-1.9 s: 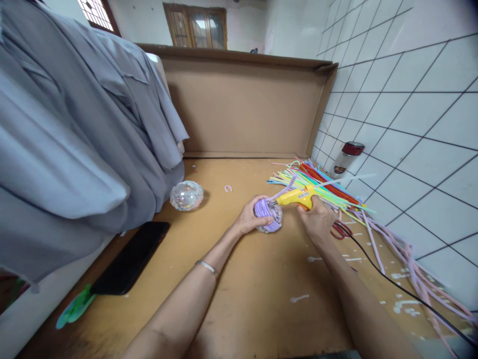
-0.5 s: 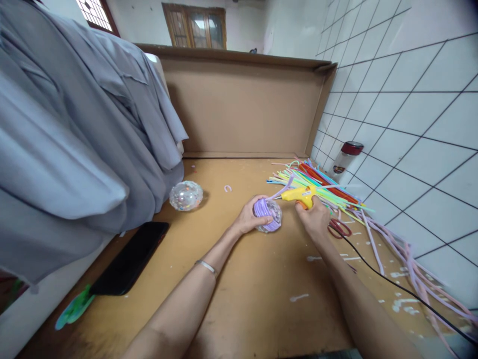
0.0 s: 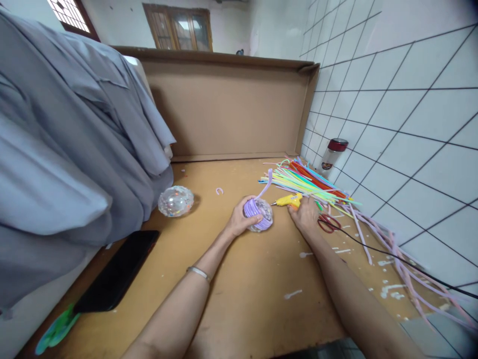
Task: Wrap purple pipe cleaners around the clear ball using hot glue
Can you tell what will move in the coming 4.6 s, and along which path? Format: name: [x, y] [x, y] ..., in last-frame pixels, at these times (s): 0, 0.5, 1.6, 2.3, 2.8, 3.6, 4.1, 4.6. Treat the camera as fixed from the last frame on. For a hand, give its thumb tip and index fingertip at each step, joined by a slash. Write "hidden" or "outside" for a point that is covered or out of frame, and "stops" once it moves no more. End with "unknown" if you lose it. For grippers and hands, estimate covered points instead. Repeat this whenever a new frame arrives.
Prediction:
purple pipe cleaner: [267, 185] [257, 180] [264, 192] [287, 207] [287, 207] [288, 213] stops
right hand: [291, 205]/[300, 202] [291, 203]/[299, 200] [254, 197]/[250, 199] [261, 206]/[258, 208] stops

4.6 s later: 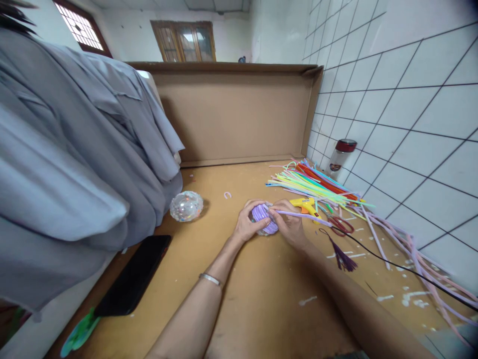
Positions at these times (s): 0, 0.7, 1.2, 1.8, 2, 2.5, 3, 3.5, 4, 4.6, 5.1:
left hand: [270, 220]/[266, 204] [270, 220]/[266, 205] [270, 220]/[267, 205] [270, 219]/[267, 205] [270, 218]/[267, 206] [270, 218]/[266, 206] [271, 218]/[266, 207] [271, 219]/[263, 199] [271, 220]/[267, 205] [274, 223]/[267, 205] [277, 227]/[268, 204]

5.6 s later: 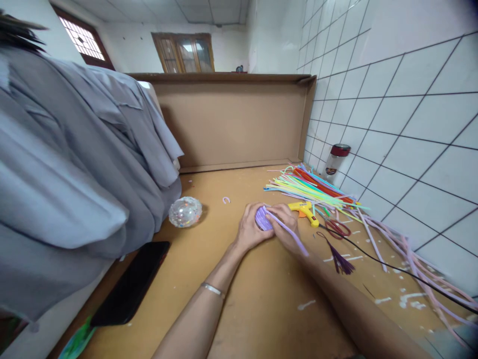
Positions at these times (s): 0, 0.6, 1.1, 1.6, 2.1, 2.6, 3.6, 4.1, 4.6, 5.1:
yellow hot glue gun: [304, 209] [304, 209] [304, 209] [304, 209] [298, 208] [291, 197] [281, 201] stops
purple pipe cleaner: [288, 230] [230, 185] [237, 189] [232, 194] [228, 193] [240, 200] [248, 200] stops
left hand: [273, 229]/[265, 207] [256, 222]/[254, 206] [263, 224]/[257, 206] [264, 223]/[256, 206] [262, 221]/[253, 204] [266, 226]/[257, 205] stops
right hand: [269, 216]/[263, 211] [254, 226]/[264, 206] [253, 233]/[263, 207] unknown

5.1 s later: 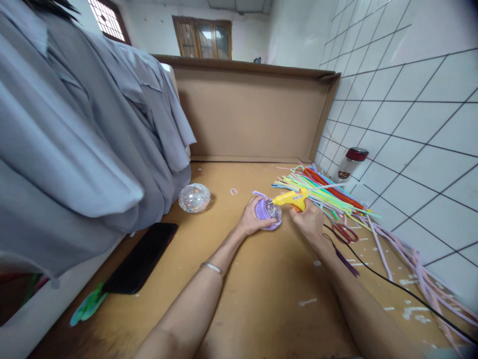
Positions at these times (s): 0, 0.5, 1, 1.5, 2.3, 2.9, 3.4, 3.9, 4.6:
yellow hot glue gun: [293, 198] [293, 198] [293, 198] [294, 199] [294, 198] [293, 198] [294, 198] [294, 198] [302, 203]
right hand: [293, 208]/[297, 204] [294, 207]/[298, 205] [294, 207]/[298, 205] [295, 206]/[299, 205] [295, 207]/[300, 206] [295, 207]/[299, 206] [295, 206]/[300, 206] [296, 207]/[299, 206] [303, 209]/[313, 206]

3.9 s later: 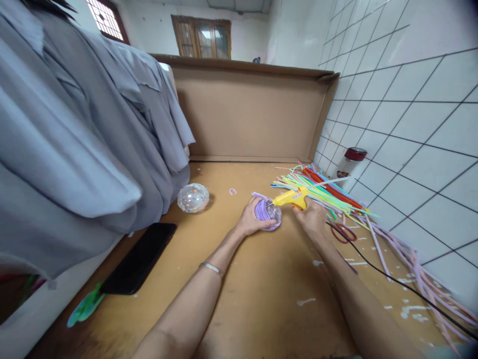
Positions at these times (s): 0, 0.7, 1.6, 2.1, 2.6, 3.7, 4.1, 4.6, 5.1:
yellow hot glue gun: [293, 197] [301, 203] [308, 213] stops
purple pipe cleaner: [258, 194] [258, 195] [286, 196] [294, 213] [290, 219] stops
right hand: [295, 206]/[298, 206] [302, 209]/[311, 206] [273, 199]/[269, 202] [275, 208]/[272, 210] [272, 213]/[269, 215] stops

